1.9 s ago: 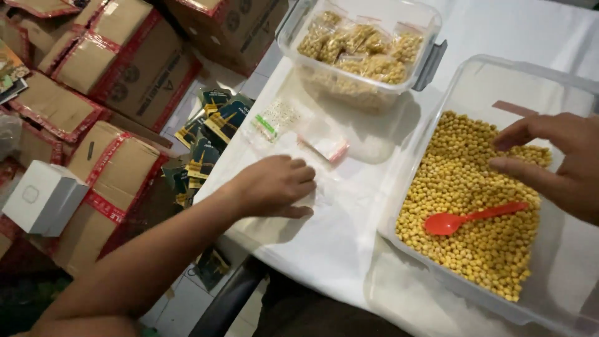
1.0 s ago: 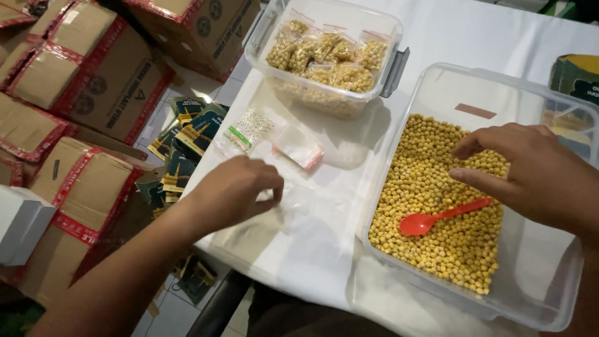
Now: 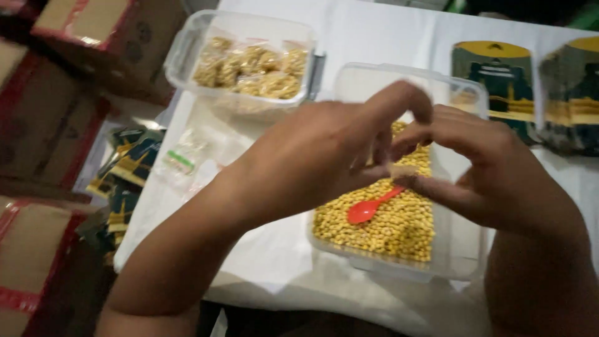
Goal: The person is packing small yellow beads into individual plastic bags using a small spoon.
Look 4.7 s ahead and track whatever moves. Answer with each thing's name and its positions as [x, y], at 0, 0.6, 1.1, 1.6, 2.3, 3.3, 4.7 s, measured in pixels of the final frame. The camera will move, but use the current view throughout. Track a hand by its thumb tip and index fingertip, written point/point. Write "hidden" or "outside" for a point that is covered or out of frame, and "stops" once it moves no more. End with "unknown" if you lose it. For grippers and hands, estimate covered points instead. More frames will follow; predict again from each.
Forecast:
small clear zip bag: [391, 168] [431, 105] [440, 103] [437, 107] [460, 108] [470, 110] [459, 103]
left hand: [395, 181]/[418, 120] [423, 117]/[482, 16] [438, 91]/[458, 10] [440, 100]/[429, 116] [458, 113]/[444, 115] [472, 115]/[491, 93] [465, 122]/[484, 76]
right hand: [398, 190]/[394, 153] [434, 119]/[437, 100] [440, 109]/[449, 113] [439, 115]/[445, 114] [453, 116]/[467, 114] [458, 103]/[476, 107] [478, 97]/[489, 86]

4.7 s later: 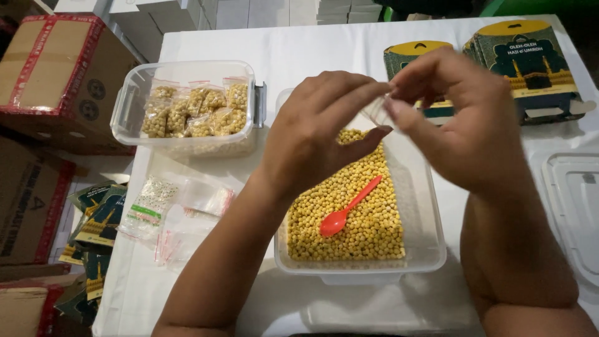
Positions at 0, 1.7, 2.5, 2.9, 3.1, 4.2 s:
red plastic spoon: [349, 207] hidden [338, 198] [344, 222] [376, 179] [421, 123]
small clear zip bag: [376, 110] [332, 80] [345, 94] [349, 96] [348, 111] [356, 134]
left hand: [388, 125]/[387, 84] [350, 84]/[336, 66] [362, 108]/[354, 75] [365, 111]/[357, 79] [363, 122]/[359, 100] [372, 149]/[371, 121]
right hand: [390, 102]/[396, 92] [339, 183]/[346, 182] [354, 200]/[346, 187] [354, 217]/[352, 224] [385, 178]/[382, 183] [440, 117]/[465, 128]

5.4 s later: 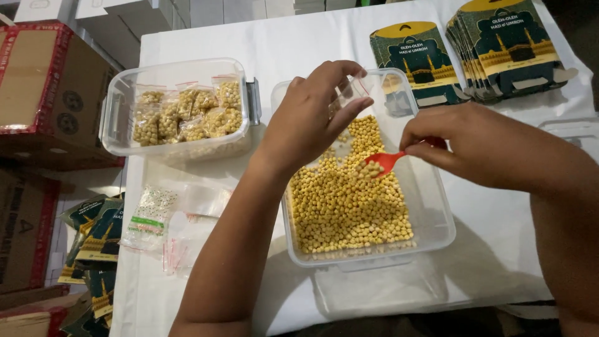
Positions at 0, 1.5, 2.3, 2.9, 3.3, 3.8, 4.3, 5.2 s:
red plastic spoon: [399, 155] [395, 146] [386, 153] [436, 88] [435, 91] [435, 90] [386, 146] [349, 207]
small clear zip bag: [348, 95] [349, 91] [341, 86] [353, 112] [358, 116] [358, 117] [350, 89] [344, 77]
left hand: [368, 102]/[362, 78] [370, 100]/[362, 74] [361, 92]/[353, 67] [378, 126]/[368, 97] [381, 129]/[369, 101] [380, 131]/[370, 103] [368, 99]/[365, 74] [354, 82]/[355, 64]
right hand: [408, 154]/[407, 161] [414, 139]/[410, 146] [395, 154]/[394, 160] [450, 83]/[452, 80] [446, 85]/[453, 83] [451, 83]/[465, 90] [401, 143]/[398, 146] [360, 202]/[359, 211]

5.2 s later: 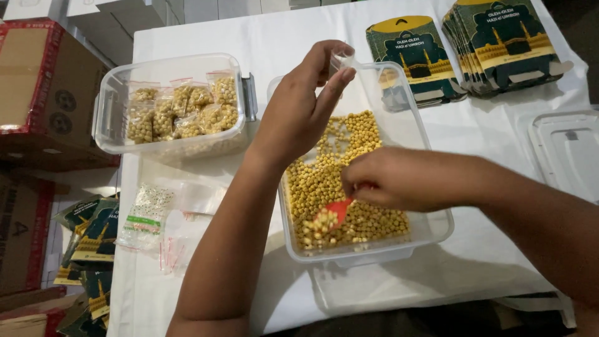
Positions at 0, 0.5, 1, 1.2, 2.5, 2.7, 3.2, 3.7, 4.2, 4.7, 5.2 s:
red plastic spoon: [347, 202] [413, 131] [436, 86] [429, 89] [435, 75] [391, 154] [358, 188] [417, 123] [432, 79] [435, 84] [349, 186]
small clear zip bag: [341, 69] [350, 98] [357, 109] [356, 109] [356, 106] [348, 95] [346, 94] [352, 98] [356, 105] [355, 93] [349, 96]
left hand: [351, 74]/[351, 57] [374, 107]/[364, 81] [382, 130]/[371, 95] [379, 126]/[369, 93] [378, 119]/[367, 90] [369, 101]/[356, 82] [370, 101]/[353, 78] [374, 110]/[361, 85] [379, 120]/[365, 91] [373, 103]/[358, 84] [376, 99]/[346, 86]
right hand: [358, 197]/[357, 206] [425, 129]/[423, 130] [448, 85]/[447, 80] [443, 85]/[444, 80] [447, 68]/[462, 82] [400, 150]/[399, 157] [370, 183]/[370, 189] [432, 121]/[432, 119] [444, 74]/[459, 72] [447, 76]/[454, 94] [382, 107]/[382, 108]

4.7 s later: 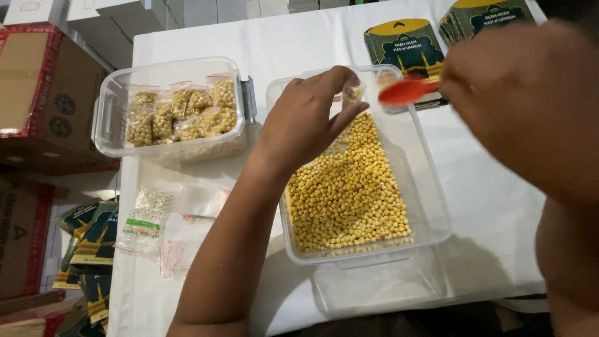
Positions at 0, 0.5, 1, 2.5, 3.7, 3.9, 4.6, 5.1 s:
red plastic spoon: [429, 87] [347, 188] stops
small clear zip bag: [349, 96] [345, 101] [355, 96] [343, 91] [195, 93] stops
small clear zip bag: hidden hidden hidden hidden hidden hidden [198, 275] [225, 211]
left hand: [368, 106]/[354, 87] [370, 102]/[341, 89] [353, 80]/[343, 80] [347, 79]/[332, 78] unknown
right hand: [440, 79]/[447, 96] [377, 109]/[377, 111] [374, 74]/[378, 77] [363, 74]/[368, 80] [326, 140]/[347, 141] [331, 138]/[354, 134] [335, 138]/[353, 134] [334, 157]/[342, 145]

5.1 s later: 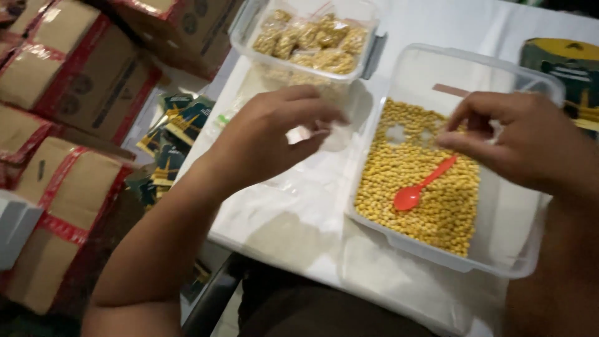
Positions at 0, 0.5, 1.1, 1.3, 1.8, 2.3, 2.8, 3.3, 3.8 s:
small clear zip bag: [325, 137] [477, 103] [497, 101] [496, 77] [514, 68] [504, 77] [511, 82] [512, 92] [492, 86]
left hand: [331, 134]/[347, 121] [483, 110]/[550, 10] [491, 107]/[572, 1] [522, 82]/[503, 58] [521, 80]/[495, 101] [500, 84]/[484, 85] [497, 102]/[533, 60] [506, 106]/[535, 70] [496, 112]/[510, 72]
right hand: [438, 145]/[451, 138] [485, 123]/[493, 123] [503, 112]/[500, 108] [511, 93]/[522, 96] [495, 96]/[504, 102] [498, 84]/[515, 100] [510, 78]/[511, 85] [501, 85]/[528, 105] [470, 147]/[460, 157]

